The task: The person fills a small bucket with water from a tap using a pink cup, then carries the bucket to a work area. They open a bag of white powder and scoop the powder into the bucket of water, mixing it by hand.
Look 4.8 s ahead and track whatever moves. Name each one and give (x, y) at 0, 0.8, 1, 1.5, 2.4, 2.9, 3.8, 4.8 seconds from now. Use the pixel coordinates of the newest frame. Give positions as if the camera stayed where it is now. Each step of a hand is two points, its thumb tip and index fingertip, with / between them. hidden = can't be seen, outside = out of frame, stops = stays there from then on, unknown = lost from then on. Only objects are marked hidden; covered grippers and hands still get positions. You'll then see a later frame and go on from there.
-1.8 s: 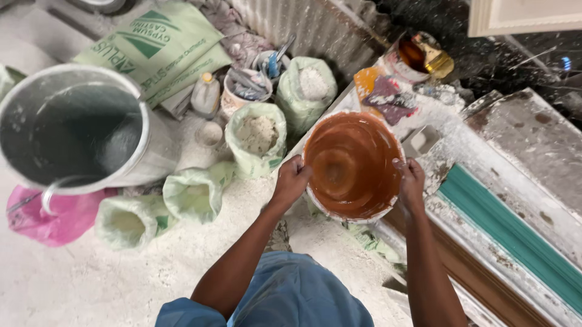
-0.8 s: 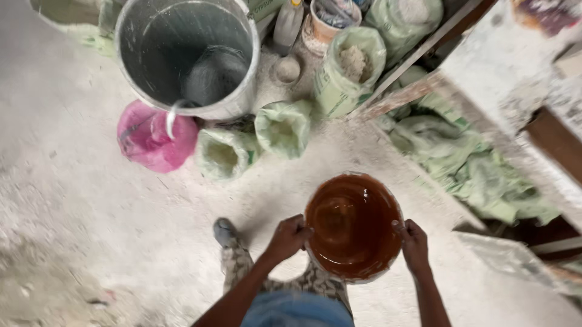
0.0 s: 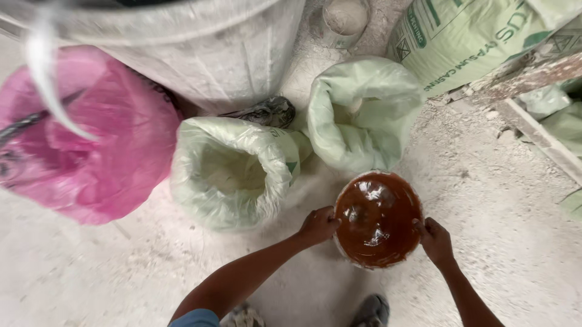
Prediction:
small orange bucket: (378, 220) (389, 243) (389, 243) (389, 243) (389, 243) (389, 243) (389, 243) (384, 223)
open green bag with rolled rim: (364, 114) (384, 92) (402, 80) (343, 106) (310, 156) (245, 155) (210, 139) (202, 158)
open green bag with rolled rim: (234, 173) (234, 173) (234, 173) (247, 219) (228, 242) (228, 242) (213, 260) (267, 238)
left hand: (339, 220)/(336, 220) (242, 184)/(217, 164) (226, 193)/(181, 184) (206, 238)/(177, 210) (258, 176)/(247, 160) (164, 194)/(150, 174) (171, 250)/(150, 229) (349, 211)/(332, 207)
right hand: (415, 220)/(424, 235) (336, 124)/(352, 111) (360, 96)/(378, 86) (308, 146)/(325, 146) (302, 222)/(308, 191) (287, 238)/(280, 196) (253, 201)/(262, 175) (418, 224)/(415, 224)

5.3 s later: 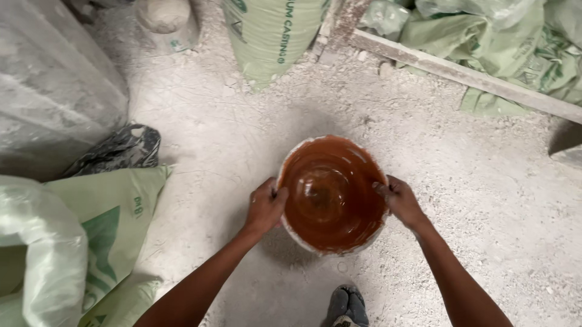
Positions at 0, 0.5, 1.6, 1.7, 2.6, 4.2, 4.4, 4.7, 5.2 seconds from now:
small orange bucket: (333, 194) (391, 196) (386, 142) stops
left hand: (283, 190)/(281, 198) (355, 181)/(351, 172) outside outside outside unknown
right hand: (376, 184)/(370, 185) (422, 185)/(417, 189) outside outside outside unknown

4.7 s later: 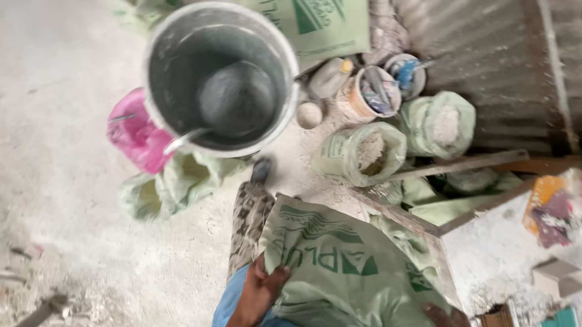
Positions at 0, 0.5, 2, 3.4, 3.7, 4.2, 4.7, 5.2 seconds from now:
full green gypsum sack: (341, 268) (270, 276) (250, 186) (267, 193) (266, 198) (250, 197) (250, 188) (251, 181)
black-handled knife: (123, 118) (123, 118) (123, 118) (123, 118) (136, 118) (122, 129) (258, 148) (289, 168)
left hand: (285, 271)/(284, 269) (227, 315)/(226, 291) (226, 206)/(228, 209) (187, 206)/(193, 203) (138, 131)/(130, 120) (115, 135)/(111, 130) (259, 155)/(262, 154) (293, 170)/(290, 165)
right hand: (429, 286)/(423, 282) (347, 280)/(350, 285) (282, 176)/(297, 180) (287, 187)/(296, 183) (288, 197)/(296, 190) (281, 204)/(287, 195) (267, 194)/(271, 190) (265, 193)/(267, 186)

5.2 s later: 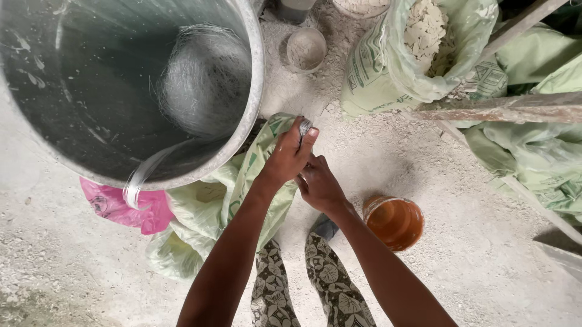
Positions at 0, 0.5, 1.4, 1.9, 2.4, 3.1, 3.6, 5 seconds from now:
full green gypsum sack: (268, 177) (265, 178) (281, 174) (274, 184) (277, 178) (276, 184) stops
black-handled knife: (304, 132) (277, 165) (225, 184) (212, 207) (265, 194) (267, 183) (277, 187) (331, 159)
left hand: (315, 130)/(307, 125) (294, 157)/(295, 156) (261, 183)/(263, 178) (226, 229)/(220, 219) (259, 204)/(260, 189) (244, 192)/(254, 177) (256, 188)/(262, 177) (309, 168)/(307, 157)
right hand: (298, 181)/(296, 170) (300, 172)/(296, 164) (307, 173)/(305, 170) (292, 177)/(304, 178) (309, 182)/(310, 199) (310, 184)/(312, 205) (225, 301)/(232, 305) (305, 179)/(307, 184)

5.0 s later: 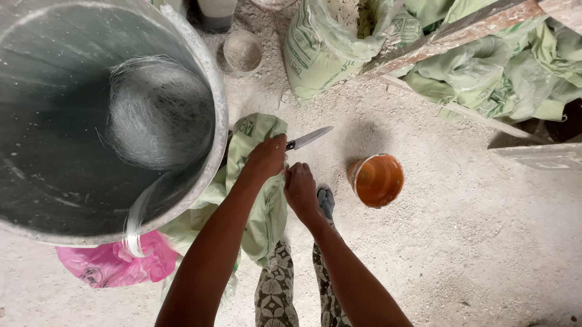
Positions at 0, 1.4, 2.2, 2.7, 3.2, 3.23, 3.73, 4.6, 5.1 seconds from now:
full green gypsum sack: (261, 186) (260, 184) (261, 183) (262, 182) (260, 184) (261, 184) (260, 184) (257, 185) (247, 200)
black-handled knife: (303, 140) (296, 183) (276, 181) (281, 181) (273, 183) (273, 183) (277, 187) (266, 185) (282, 260)
thin white string: hidden hidden hidden hidden (292, 185) (292, 185) hidden hidden (385, 326)
left hand: (285, 157)/(280, 148) (262, 197)/(271, 179) (250, 187)/(255, 175) (256, 191)/(259, 181) (248, 193)/(252, 182) (251, 193)/(254, 183) (254, 192)/(257, 185) (248, 199)/(245, 189) (282, 276)/(283, 273)
right hand: (286, 169)/(289, 173) (293, 191)/(294, 202) (300, 185)/(301, 195) (303, 192)/(302, 196) (303, 186)/(297, 194) (300, 189)/(294, 196) (313, 195)/(309, 202) (303, 265)/(301, 284) (449, 299)/(453, 322)

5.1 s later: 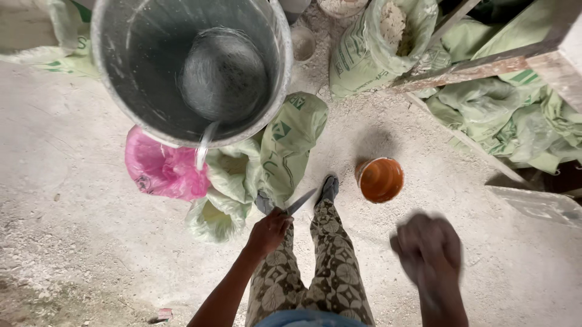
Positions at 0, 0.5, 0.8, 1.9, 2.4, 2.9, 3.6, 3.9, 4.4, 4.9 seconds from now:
black-handled knife: (296, 204) (286, 209) (180, 185) (170, 185) (167, 180) (171, 182) (171, 182) hidden hidden hidden
thin white string: (364, 236) (385, 167) hidden hidden hidden (287, 125) (404, 49) (433, 30) (406, 60) hidden
left hand: (291, 221)/(292, 220) (298, 249)/(303, 233) (220, 217)/(213, 196) (182, 194)/(174, 191) (183, 186)/(165, 185) (291, 193)/(274, 175) (317, 146)/(314, 134) (324, 125)/(319, 115) (389, 79)/(389, 59) (384, 48)/(387, 39)
right hand: (408, 225)/(407, 238) (432, 139)/(423, 138) outside (286, 181)/(295, 172) (303, 191)/(314, 197) (379, 176)/(380, 190) (506, 21)/(508, 33) (457, 22)/(459, 18) (403, 60)/(400, 58) (501, 20)/(497, 12)

